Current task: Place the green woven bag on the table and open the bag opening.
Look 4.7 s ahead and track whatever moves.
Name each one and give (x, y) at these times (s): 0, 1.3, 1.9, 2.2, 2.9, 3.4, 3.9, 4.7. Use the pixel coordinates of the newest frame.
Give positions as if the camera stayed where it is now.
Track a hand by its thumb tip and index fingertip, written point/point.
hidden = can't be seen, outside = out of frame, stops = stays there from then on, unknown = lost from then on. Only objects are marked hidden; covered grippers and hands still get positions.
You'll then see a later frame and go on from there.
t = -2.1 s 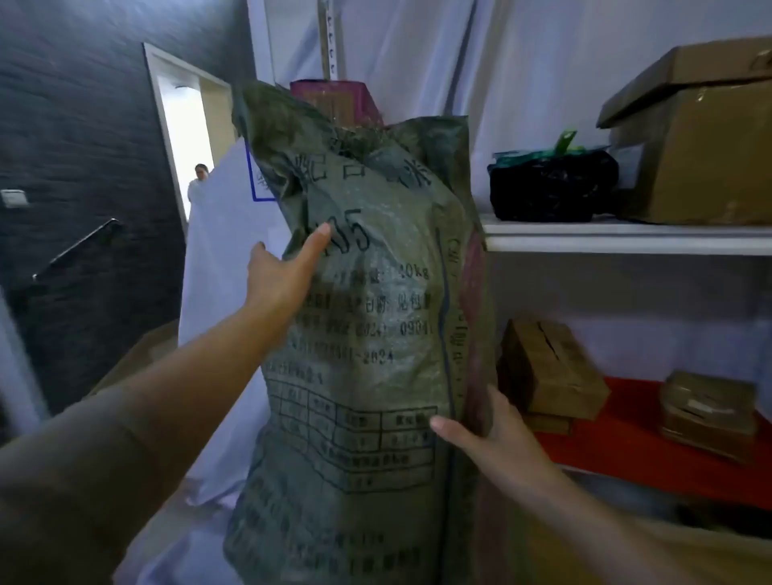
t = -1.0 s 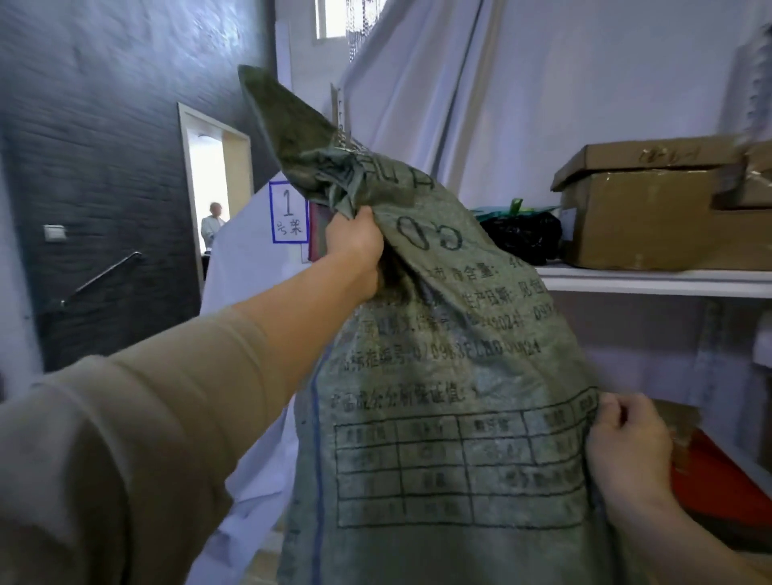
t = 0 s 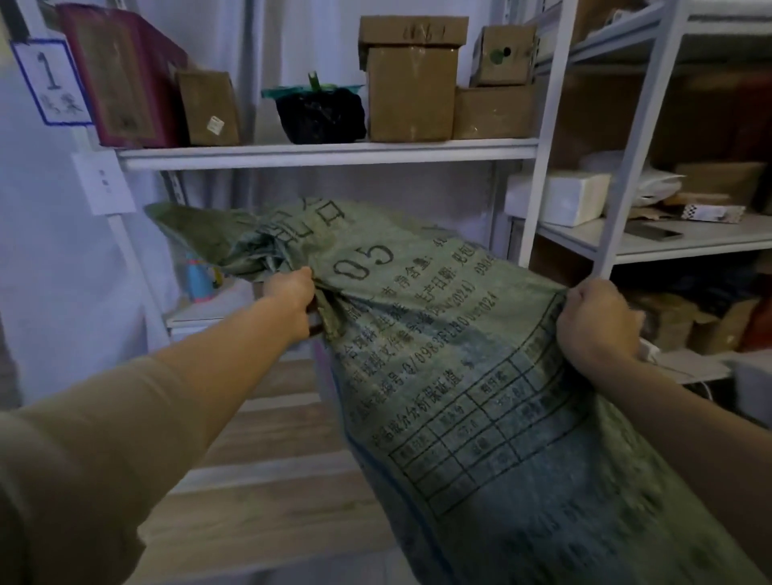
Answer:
green woven bag: (489, 386) (398, 408) (393, 407) (412, 409) (417, 408) (415, 396) (389, 371) (406, 367)
left hand: (313, 271)/(326, 281) (280, 366)/(283, 372) (341, 340)/(303, 317) (437, 388)/(423, 346) (486, 424)/(481, 403) (498, 515)/(482, 422) (480, 393)/(444, 391) (474, 311)/(472, 326)
right hand: (578, 294)/(574, 302) (406, 324)/(415, 314) (449, 362)/(479, 346) (548, 403)/(597, 401) outside (602, 545)/(586, 532) (599, 422)/(585, 434) (554, 391)/(572, 400)

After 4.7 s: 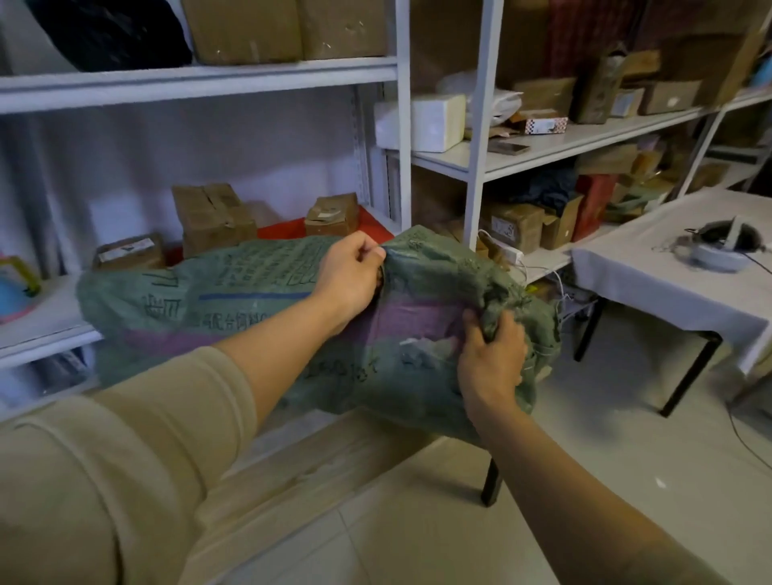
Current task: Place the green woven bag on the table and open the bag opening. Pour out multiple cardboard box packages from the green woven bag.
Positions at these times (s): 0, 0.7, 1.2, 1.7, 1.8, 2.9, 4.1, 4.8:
green woven bag: (320, 326) (286, 280) (274, 247) (309, 257) (307, 257) (323, 259) (288, 259) (257, 263)
left hand: (379, 248)/(380, 264) (233, 285)/(230, 296) (217, 278)/(205, 274) (227, 343)/(219, 312) (225, 341)/(228, 331) (234, 324)/(225, 296) (165, 194)/(159, 199) (157, 219)/(168, 213)
right hand: (468, 308)/(483, 312) (397, 169)/(395, 167) (347, 67)/(348, 56) (380, 81)/(387, 68) (390, 85)/(397, 75) (392, 56)/(388, 52) outside (217, 16)/(215, 27)

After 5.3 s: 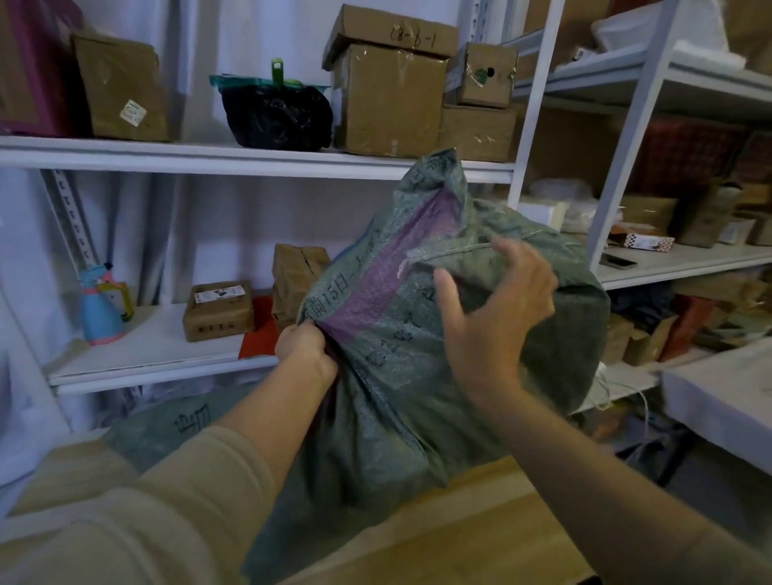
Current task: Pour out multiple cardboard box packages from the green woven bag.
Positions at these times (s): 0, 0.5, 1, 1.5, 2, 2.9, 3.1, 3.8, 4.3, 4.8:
green woven bag: (404, 368) (406, 371) (400, 377) (385, 373) (366, 386) (350, 374) (354, 374) (369, 349) (388, 351) (408, 355)
left hand: (314, 324)/(318, 315) (325, 330)/(333, 317) (320, 329)/(329, 320) (304, 326)/(313, 320) (288, 325)/(291, 320) (218, 431)/(228, 406) (230, 418)/(240, 385) (266, 425)/(263, 390) (255, 382)/(259, 358) (285, 349)/(293, 329)
right hand: (440, 268)/(492, 243) (453, 347)/(533, 367) (472, 346)/(466, 353) (423, 305)/(449, 356) (443, 280)/(450, 294) (422, 205)/(413, 238) (424, 193)/(417, 232) (442, 153)/(441, 194) (476, 149)/(471, 187) (514, 142)/(502, 179)

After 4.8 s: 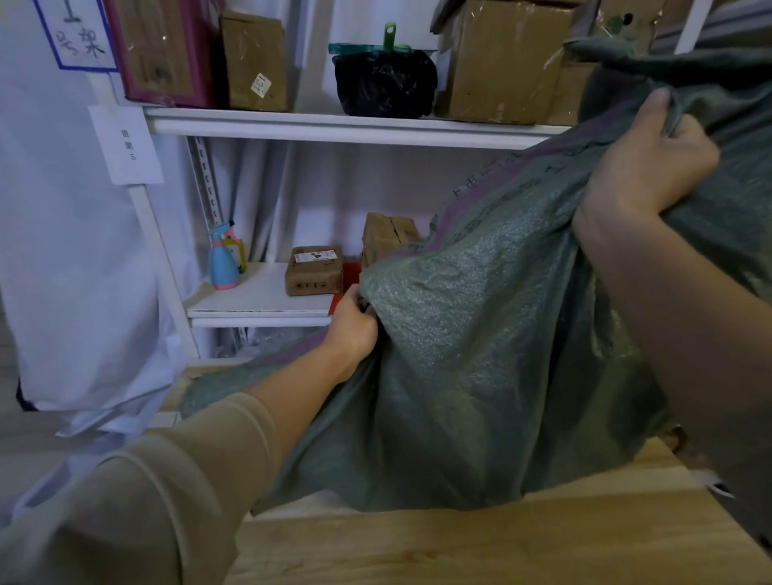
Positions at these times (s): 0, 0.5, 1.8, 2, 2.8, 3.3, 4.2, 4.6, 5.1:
green woven bag: (501, 320) (502, 330) (540, 348) (551, 357) (537, 370) (522, 374) (516, 368) (519, 358) (544, 372)
left hand: (379, 303)/(387, 286) (427, 369)/(384, 293) (453, 260)/(458, 249) (470, 269)/(472, 258) (507, 266)/(518, 264) (511, 260)/(516, 259) (365, 422)/(352, 381) (371, 428)/(367, 388) (377, 452)/(345, 405)
right hand: (660, 91)/(641, 132) (656, 117)/(626, 153) (503, 356)/(572, 326) (468, 419)/(560, 380) (549, 354)/(553, 361) (539, 325)/(546, 357) (605, 255)/(621, 287) (620, 227)/(636, 260) (655, 233)/(683, 265)

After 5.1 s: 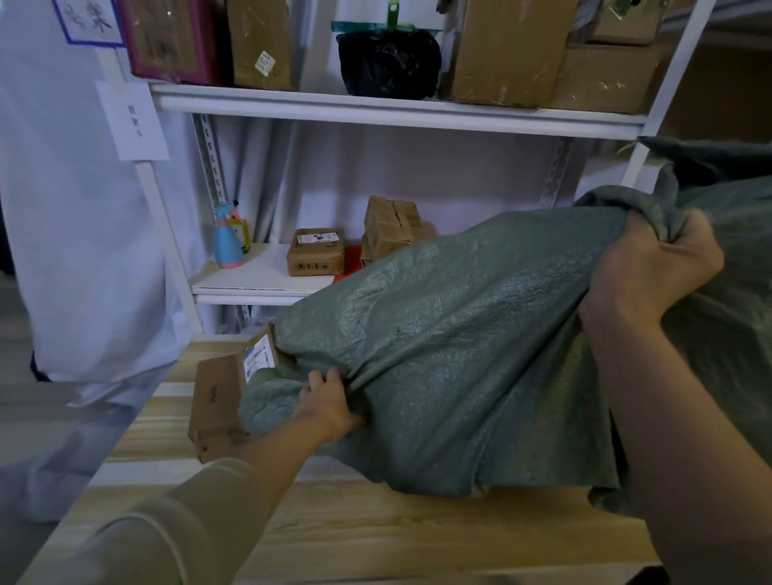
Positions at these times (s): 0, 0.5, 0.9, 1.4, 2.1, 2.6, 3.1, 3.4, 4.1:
green woven bag: (525, 344) (560, 370) (593, 386) (611, 384) (695, 367) (720, 341) (722, 339) (701, 340) (695, 312)
cardboard box with large shipping label: (262, 356) (279, 388) (278, 398) (270, 396) (368, 422) stops
small cardboard box with white label: hidden hidden hidden hidden (433, 412) (462, 406) (442, 393) stops
left hand: (367, 420)/(339, 376) (387, 434)/(333, 399) (406, 424)/(370, 439) (394, 431)/(385, 439) (500, 425)/(513, 445) (497, 385)/(510, 410) (488, 387)/(482, 394) (529, 384)/(515, 399) (505, 382)/(509, 409)
right hand: (632, 208)/(654, 238) (695, 225)/(728, 254) (751, 229)/outside (729, 233)/(738, 253) outside outside outside outside outside

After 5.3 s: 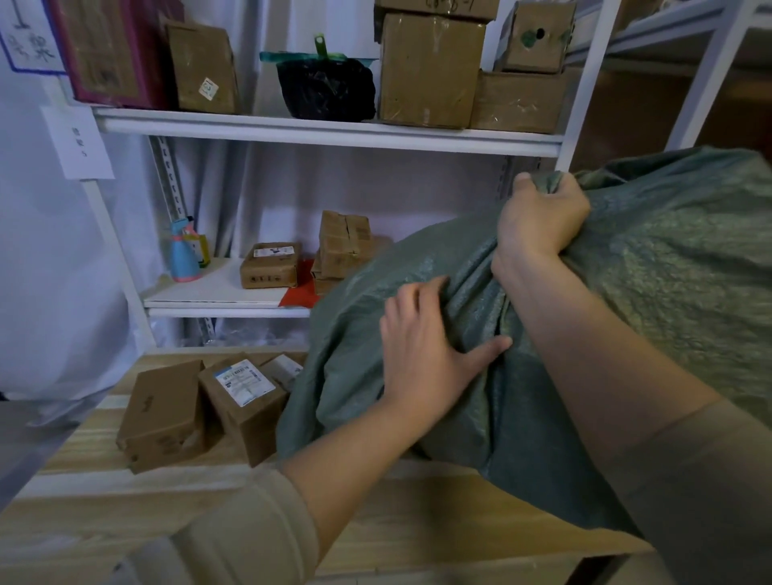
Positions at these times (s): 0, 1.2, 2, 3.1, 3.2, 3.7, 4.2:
green woven bag: (525, 332) (528, 334) (407, 329) (392, 294) (392, 287) (384, 271) (360, 279)
blue-patterned cardboard box: hidden hidden (227, 512) (201, 473) stops
left hand: (511, 334)/(447, 277) (416, 250)/(423, 242) (363, 239)/(368, 231) (357, 190)/(368, 190) (355, 183)/(366, 184) (331, 175)/(339, 178) (318, 193)/(334, 197)
right hand: (525, 174)/(536, 196) (501, 418)/(505, 461) (400, 376)/(421, 374) (494, 275)/(475, 279) (497, 265)/(479, 273) (488, 217)/(469, 230) (457, 217)/(443, 233)

